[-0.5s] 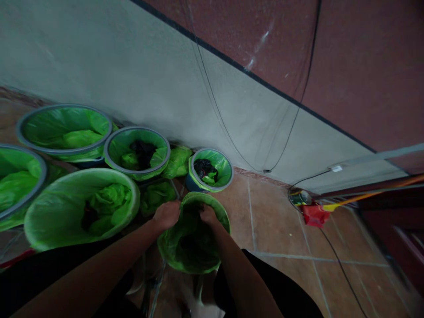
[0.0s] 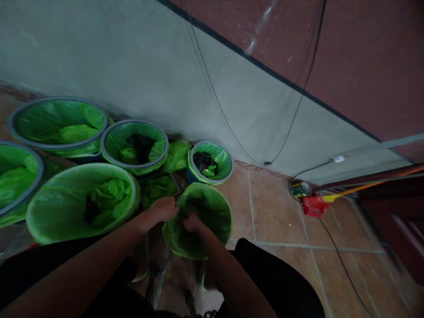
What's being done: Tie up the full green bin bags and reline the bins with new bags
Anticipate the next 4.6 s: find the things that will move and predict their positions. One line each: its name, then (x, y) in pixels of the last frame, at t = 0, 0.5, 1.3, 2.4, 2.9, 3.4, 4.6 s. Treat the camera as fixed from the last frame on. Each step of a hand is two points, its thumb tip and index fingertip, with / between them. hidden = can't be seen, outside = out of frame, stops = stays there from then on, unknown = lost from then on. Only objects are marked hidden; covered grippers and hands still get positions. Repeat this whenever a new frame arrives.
left hand: (177, 208)/(173, 207) (178, 203)/(171, 206) (181, 202)/(176, 203) (178, 201)/(180, 198) (181, 213)/(181, 213) (174, 233)/(179, 236) (171, 230)/(186, 228)

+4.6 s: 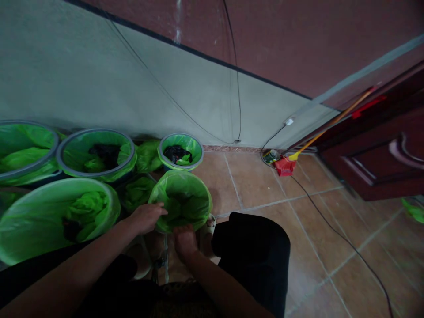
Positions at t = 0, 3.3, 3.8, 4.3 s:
left hand: (153, 218)/(169, 213) (178, 235)/(180, 234) (174, 234)/(178, 234) (186, 237)/(189, 224)
right hand: (174, 237)/(172, 236) (206, 211)/(200, 210) (197, 227)/(192, 228) (220, 212)/(215, 213)

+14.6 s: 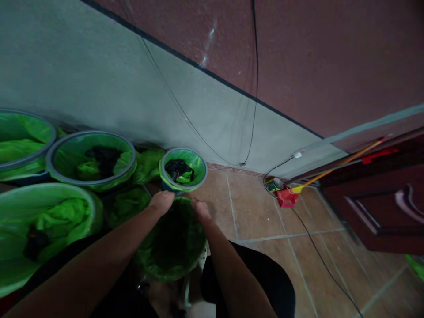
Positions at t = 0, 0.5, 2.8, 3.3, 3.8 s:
small bin lined with a green bag: (172, 238) (177, 228) (164, 245) (165, 241) (166, 234)
left hand: (171, 200)/(171, 203) (164, 201)/(165, 193) (168, 203)/(168, 202) (164, 212)/(166, 197) (153, 208)/(152, 209)
right hand: (189, 204)/(189, 205) (208, 216)/(204, 219) (189, 208)/(185, 207) (191, 215)/(195, 207) (198, 226)/(195, 229)

